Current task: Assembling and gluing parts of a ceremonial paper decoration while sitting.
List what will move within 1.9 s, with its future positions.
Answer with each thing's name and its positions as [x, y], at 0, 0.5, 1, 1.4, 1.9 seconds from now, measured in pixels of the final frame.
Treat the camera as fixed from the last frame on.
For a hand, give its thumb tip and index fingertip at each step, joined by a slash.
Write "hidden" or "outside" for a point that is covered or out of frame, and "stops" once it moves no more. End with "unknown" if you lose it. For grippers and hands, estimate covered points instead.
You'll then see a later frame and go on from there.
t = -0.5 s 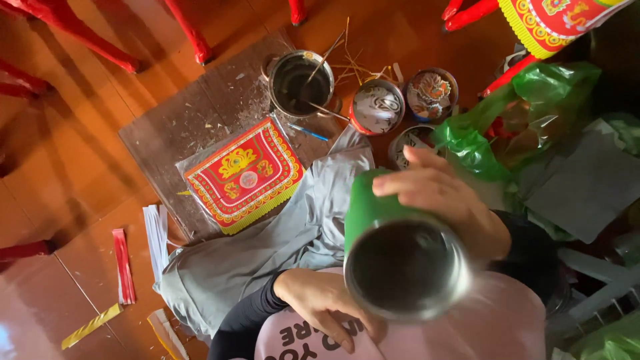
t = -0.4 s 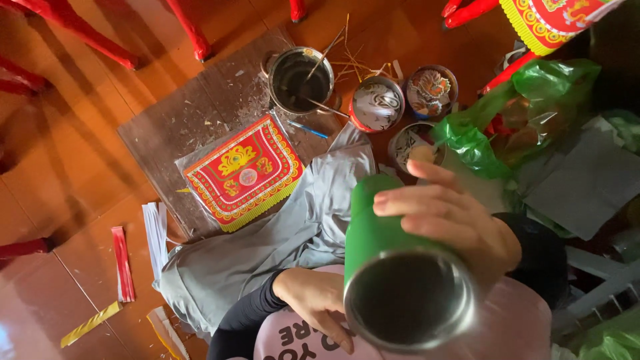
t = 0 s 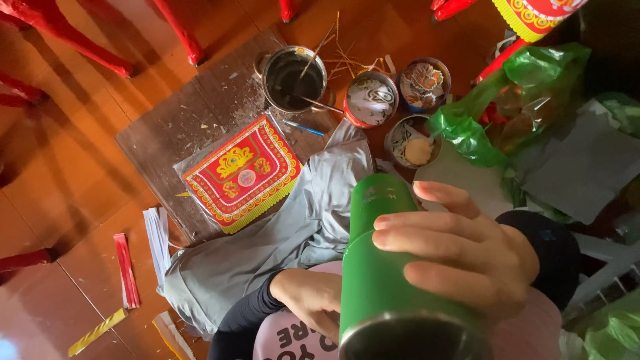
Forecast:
green metal tumbler: [398, 272] [409, 275] [400, 276] [425, 219] [462, 121]
left hand: [343, 349]/[375, 337] [342, 351]/[378, 339] outside/[368, 354] outside [345, 274]/[352, 264]
right hand: [409, 292]/[420, 258] [431, 319]/[449, 294] [415, 320]/[435, 301] [415, 234]/[428, 184] [441, 145]/[493, 116]

